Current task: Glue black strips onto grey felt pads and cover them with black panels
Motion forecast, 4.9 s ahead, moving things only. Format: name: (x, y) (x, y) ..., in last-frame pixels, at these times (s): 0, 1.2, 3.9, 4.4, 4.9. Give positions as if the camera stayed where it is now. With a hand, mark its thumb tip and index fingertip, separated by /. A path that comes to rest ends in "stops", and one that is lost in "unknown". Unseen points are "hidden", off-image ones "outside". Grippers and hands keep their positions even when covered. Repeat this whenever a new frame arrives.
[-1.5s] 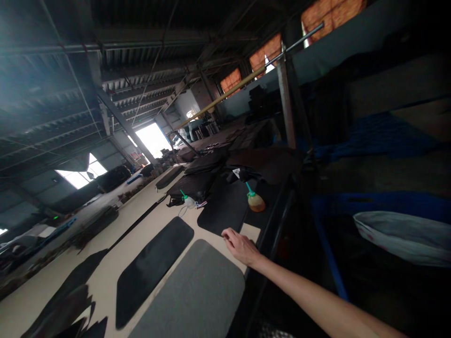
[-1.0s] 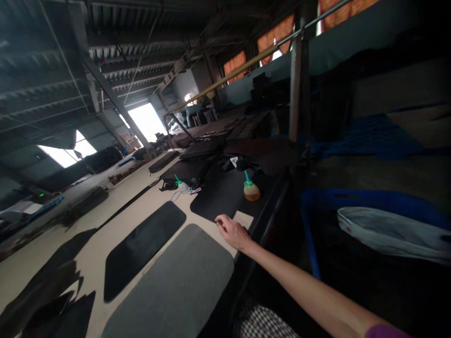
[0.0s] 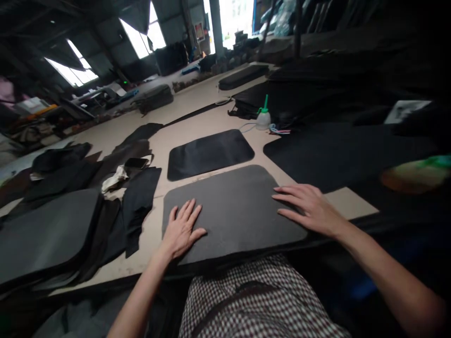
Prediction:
amber glue bottle with green nozzle: (412, 177) (412, 177) (416, 170) outside (246, 177)
grey felt pad: (229, 212) (220, 218) stops
left hand: (205, 228)/(202, 205) (213, 255)/(219, 244) unknown
right hand: (281, 210)/(273, 196) (260, 242)/(248, 230) (402, 178)/outside outside (251, 183)/(248, 165)

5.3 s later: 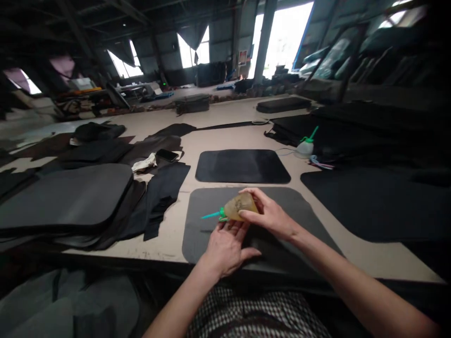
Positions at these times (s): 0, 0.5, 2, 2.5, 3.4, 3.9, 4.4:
amber glue bottle with green nozzle: (240, 207) (215, 224) (210, 226) (210, 218) (214, 204) (218, 199) (216, 196)
left hand: (262, 254)/(253, 219) (258, 257)/(246, 223) (251, 252)/(251, 230) (254, 253)/(246, 223) stops
right hand: (242, 213)/(241, 195) (213, 229)/(213, 213) (206, 235)/(207, 214) (208, 225)/(208, 206) (211, 208)/(215, 194) (214, 198)/(216, 194) (211, 201)/(216, 187)

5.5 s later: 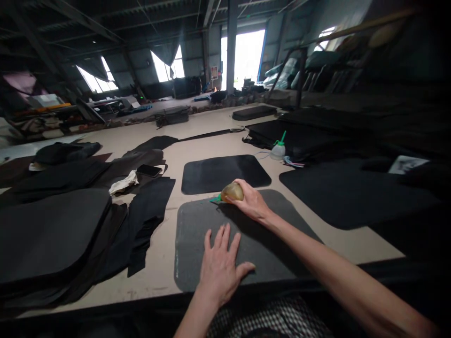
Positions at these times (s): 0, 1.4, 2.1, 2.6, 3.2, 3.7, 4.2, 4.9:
amber glue bottle with green nozzle: (232, 193) (255, 251) (267, 259) (373, 260) (436, 260) (419, 257) (333, 202) (377, 228)
left hand: (253, 266)/(241, 234) (167, 250)/(167, 241) (186, 274)/(183, 273) (189, 275)/(177, 266) (228, 264)/(223, 244) (253, 256)/(255, 243) (251, 248)/(250, 236) (252, 252)/(250, 238)
right hand: (227, 197)/(231, 185) (254, 260)/(253, 236) (261, 271)/(261, 244) (375, 265)/(363, 241) (450, 269)/(435, 244) (429, 259)/(424, 241) (335, 202)/(344, 194) (383, 224)/(379, 218)

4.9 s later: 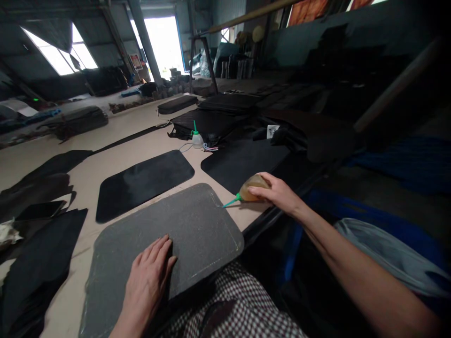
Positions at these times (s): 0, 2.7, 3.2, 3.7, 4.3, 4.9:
amber glue bottle with green nozzle: (254, 189) (268, 172) stops
black fabric strip: hidden (65, 276) (188, 263) (195, 226) (191, 222) (191, 225)
left hand: (174, 258)/(173, 242) outside/(24, 321) (146, 229)/(150, 228) (169, 194)/(169, 196) (171, 193)/(171, 193) (173, 198)/(173, 195)
right hand: (250, 188)/(252, 182) (200, 273)/(188, 244) (214, 275)/(206, 262) (212, 237)/(210, 232) (210, 239)/(209, 235) (210, 246)/(207, 241)

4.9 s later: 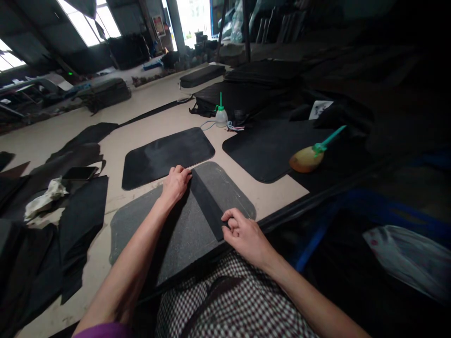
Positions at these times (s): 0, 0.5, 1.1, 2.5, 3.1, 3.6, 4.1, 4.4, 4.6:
black fabric strip: hidden hidden hidden outside (116, 307) (130, 251) (133, 244) (134, 246) (132, 249)
left hand: (191, 175)/(191, 173) (192, 175)/(192, 174) (168, 173)/(169, 169) outside/(14, 246) (93, 257)/(123, 243) (132, 202)/(135, 205) (140, 197)/(139, 199) (138, 201)/(144, 199) (139, 204)/(144, 202)
right hand: (226, 228)/(224, 222) (229, 231)/(221, 229) (236, 234)/(222, 233) (181, 260)/(166, 239) (145, 279)/(157, 287) (157, 262)/(157, 243) (149, 258)/(150, 251) (152, 260)/(156, 254) (152, 264)/(156, 258)

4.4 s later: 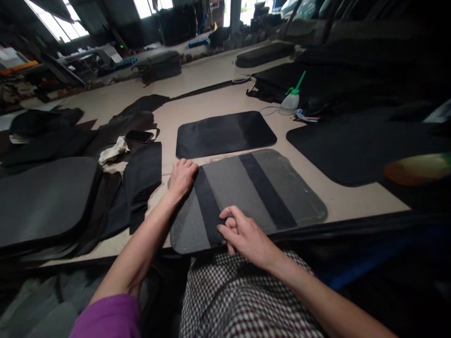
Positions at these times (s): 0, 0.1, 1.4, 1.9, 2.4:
amber glue bottle with green nozzle: (417, 170) (417, 170) (417, 170) (428, 169) outside
black fabric strip: (209, 207) (209, 209) (225, 211) hidden hidden
large black fabric panel: (352, 150) (352, 150) (352, 150) (352, 150) (367, 146)
right hand: (221, 225)/(222, 221) (220, 228)/(222, 225) (334, 207)/(315, 199) (418, 178)/outside outside

